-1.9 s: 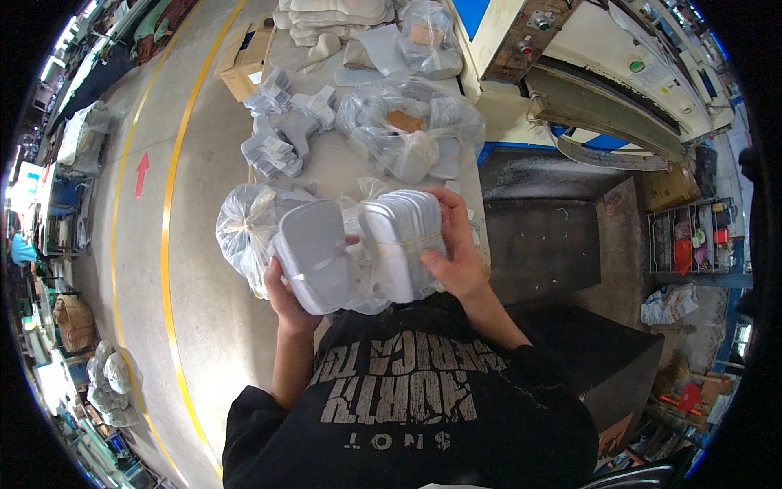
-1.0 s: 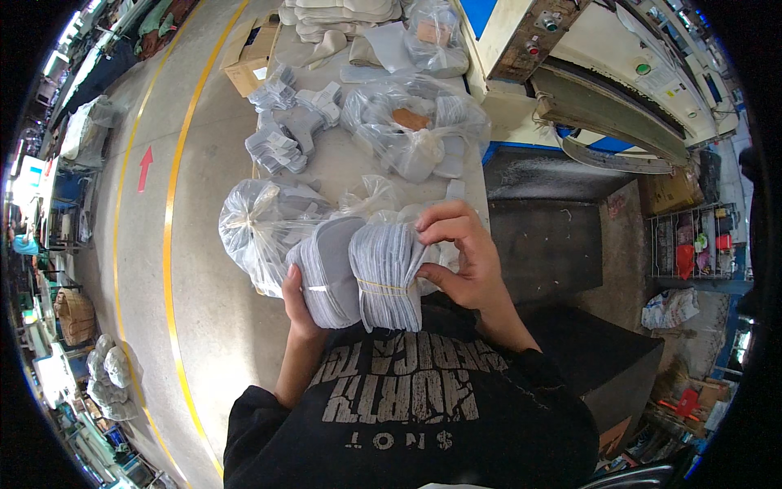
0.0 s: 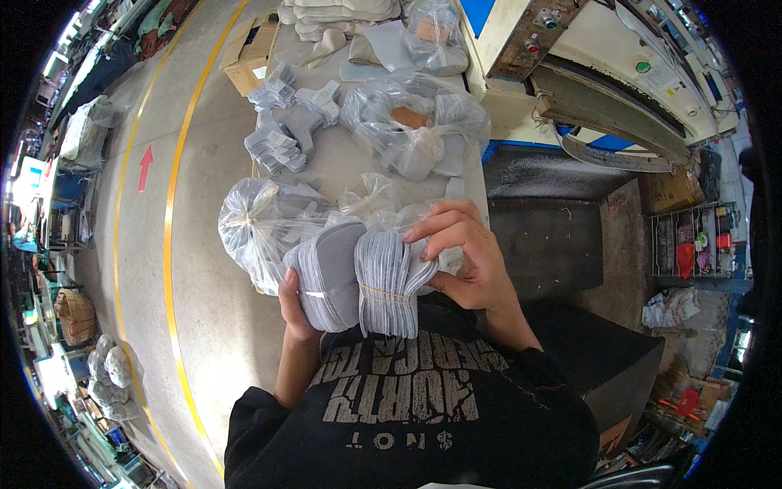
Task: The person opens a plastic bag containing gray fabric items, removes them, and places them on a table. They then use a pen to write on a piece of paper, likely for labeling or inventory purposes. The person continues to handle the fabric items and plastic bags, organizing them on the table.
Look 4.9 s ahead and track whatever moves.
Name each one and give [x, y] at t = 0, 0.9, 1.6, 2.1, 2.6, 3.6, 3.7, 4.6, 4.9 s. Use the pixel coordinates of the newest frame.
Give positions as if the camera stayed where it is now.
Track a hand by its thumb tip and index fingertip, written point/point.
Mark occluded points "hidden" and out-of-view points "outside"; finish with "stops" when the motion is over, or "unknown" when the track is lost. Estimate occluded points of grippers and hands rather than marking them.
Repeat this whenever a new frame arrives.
gray fabric stack with white band: [326, 279] [328, 283] [331, 286] [334, 291] [337, 293] [326, 277] [332, 264] [301, 261] [337, 261]
gray fabric stack with yellow rubber band: [390, 284] [393, 289] [394, 292] [398, 297] [400, 300] [387, 286] [394, 258] [381, 259] hidden
left hand: [285, 270]/[323, 234] [283, 273]/[323, 239] [292, 279]/[330, 240] [295, 285]/[336, 239] [299, 288]/[344, 242] [294, 266]/[329, 235] [293, 258]/[325, 232] [253, 258]/[294, 230] [309, 255]/[314, 237]
right hand: [417, 278]/[428, 256] [418, 288]/[417, 262] [419, 295]/[401, 265] [424, 300]/[411, 275] [427, 306]/[399, 269] [409, 289]/[388, 223] [403, 273]/[382, 213] [375, 276]/[376, 241] [377, 283]/[367, 248]

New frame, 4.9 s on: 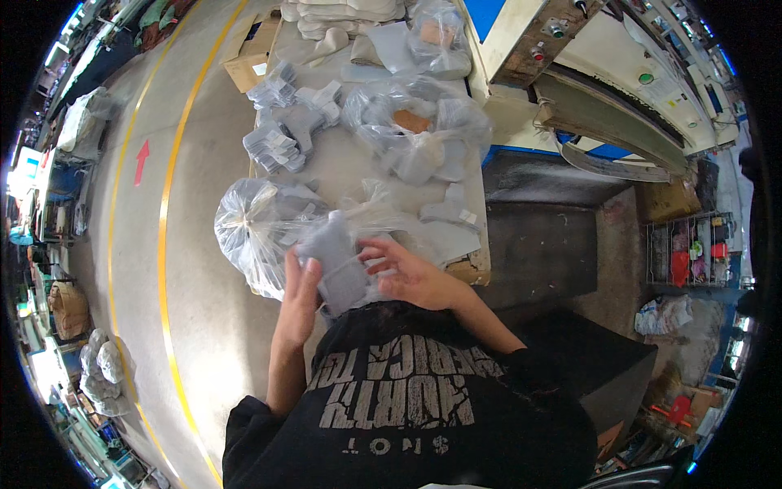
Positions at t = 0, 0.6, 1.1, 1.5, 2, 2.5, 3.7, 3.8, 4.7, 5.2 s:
gray fabric stack with white band: [335, 265] [398, 244] [416, 277] [403, 272] [375, 279] [372, 281] hidden hidden hidden hidden
clear plastic bag of gray fabric stacks: [389, 238] [356, 261] [345, 270] [355, 274] [358, 267] [364, 270] [366, 280] [365, 280] [369, 275] [363, 254]
empty clear plastic bag: [373, 200] [373, 200] [373, 200] [373, 200] [373, 200] [373, 200] [373, 200] [365, 215] [366, 208] [371, 185]
left hand: [306, 260]/[312, 241] [335, 269]/[309, 223] [303, 302]/[269, 237] [323, 318]/[282, 240] [315, 317]/[270, 235] [321, 318]/[290, 238] [309, 363]/[335, 370] [316, 364]/[345, 370] [300, 336]/[304, 286] [289, 237]/[240, 136]
right hand: [375, 289]/[365, 252] [415, 271]/[400, 228] [457, 294]/[410, 251] [437, 284]/[404, 255] [385, 272]/[395, 241] [373, 271]/[391, 245] [378, 230]/[381, 239] [370, 231]/[375, 233] [380, 230]/[385, 203] [382, 203]/[386, 171]

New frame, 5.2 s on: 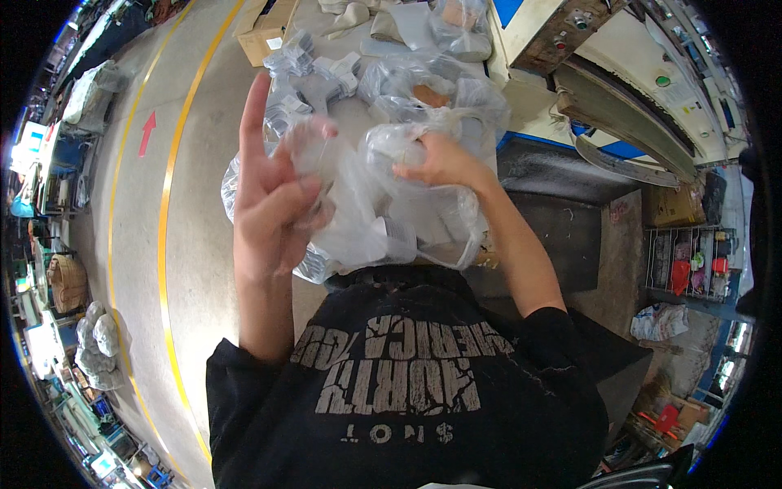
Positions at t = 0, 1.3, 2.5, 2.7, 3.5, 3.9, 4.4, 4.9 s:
clear plastic bag of gray fabric stacks: [385, 214] [345, 182] [368, 148] [378, 166] [385, 170] [375, 163] [392, 169] [382, 175]
empty clear plastic bag: [393, 149] [367, 72] stops
left hand: [309, 188]/[263, 86] [340, 181]/[336, 71] [280, 131]/[286, 90] [327, 196]/[333, 150] [342, 187]/[334, 159] [322, 171]/[301, 135] [362, 140]/[380, 142] [398, 169]/[397, 133]
right hand: [398, 174]/[403, 144] [330, 136]/[319, 138] [440, 119]/[439, 117] [427, 185]/[429, 179] [422, 164]/[401, 155] [459, 136]/[439, 126] [421, 132]/[409, 137] [387, 156]/[382, 168]

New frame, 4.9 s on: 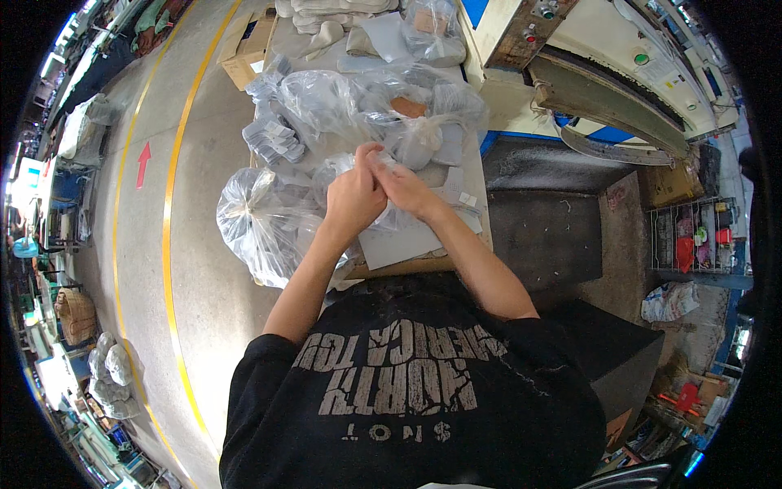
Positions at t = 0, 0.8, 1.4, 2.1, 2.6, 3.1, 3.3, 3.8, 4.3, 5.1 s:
left hand: [381, 182]/[376, 147] [370, 184]/[365, 170] [358, 155]/[368, 160] [334, 167]/[339, 170] [368, 188]/[365, 181] [366, 178]/[361, 168] [371, 178]/[363, 150] [383, 183]/[384, 146] [377, 182]/[371, 174] [374, 174]/[375, 178]
right hand: [368, 170]/[367, 183] [382, 195]/[390, 185] [383, 187]/[389, 179] [431, 197]/[438, 200] [390, 191]/[387, 176] [372, 193]/[369, 178] [375, 188]/[370, 176] [379, 166]/[378, 175] [387, 181]/[387, 170] [380, 192]/[385, 183]

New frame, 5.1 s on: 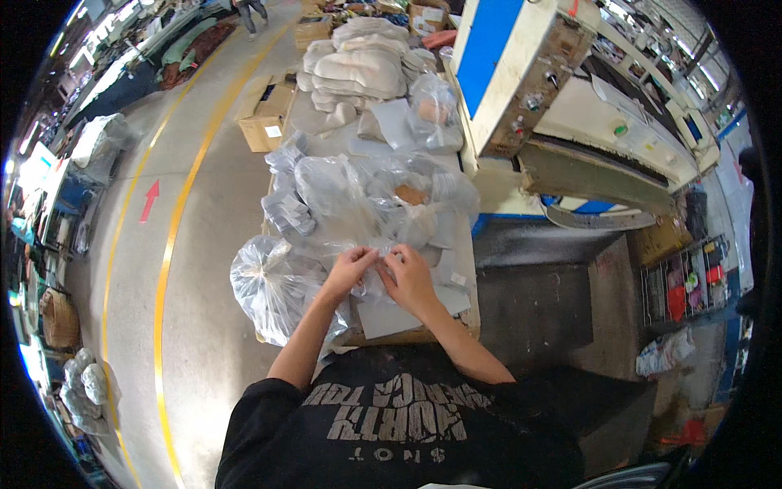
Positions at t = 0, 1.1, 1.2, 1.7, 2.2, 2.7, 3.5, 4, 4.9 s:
clear plastic bag of gray fabric stacks: [373, 271] [369, 260] [369, 259] [397, 250] [400, 127] [389, 133] stops
empty clear plastic bag: [340, 199] [340, 199] [340, 199] [340, 199] [340, 199] [340, 199] [377, 246] [371, 276] [350, 277]
left hand: [377, 253]/[378, 257] [416, 263]/[432, 267] [437, 306]/[460, 339] [343, 242]/[356, 230] [330, 284]/[330, 283] [329, 281]/[329, 281] [300, 279]/[310, 278] [329, 291]/[325, 277] [324, 297]/[321, 280]
right hand: [382, 270]/[387, 263] [377, 281]/[384, 261] [378, 278]/[384, 262] [405, 240]/[408, 220] [402, 131]/[409, 115] [364, 210]/[366, 202] [412, 254]/[397, 247] [424, 250]/[407, 244] [449, 288]/[464, 266]

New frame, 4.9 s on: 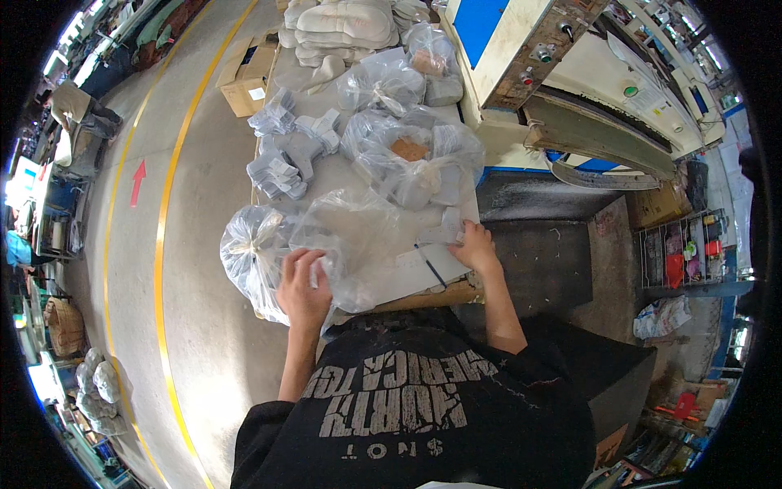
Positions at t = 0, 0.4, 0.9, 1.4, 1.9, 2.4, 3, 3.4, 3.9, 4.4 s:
empty clear plastic bag: [348, 242] [357, 244] [352, 243] [366, 221] [417, 262] [405, 249] [398, 221] [390, 210] [372, 227] [341, 205]
T-shaped gray fabric stack: [445, 230] [445, 230] [449, 228] [473, 204] [410, 246] [434, 223] [421, 208] [426, 209] [466, 231] [466, 226]
left hand: [321, 267]/[316, 250] [340, 262]/[332, 240] [337, 259]/[331, 252] [343, 266]/[338, 258] [385, 267]/[374, 278] [360, 257]/[373, 239] [356, 262]/[364, 249] [340, 256]/[348, 247] [322, 255]/[327, 245] [304, 254]/[308, 240]
right hand: [452, 246]/[467, 223] [447, 249]/[462, 229] [447, 249]/[459, 229] [455, 233]/[453, 213] [405, 273]/[381, 248] [428, 255]/[406, 244] [409, 226]/[405, 206] [418, 227]/[408, 204] [461, 246]/[455, 232] [458, 242]/[460, 221]

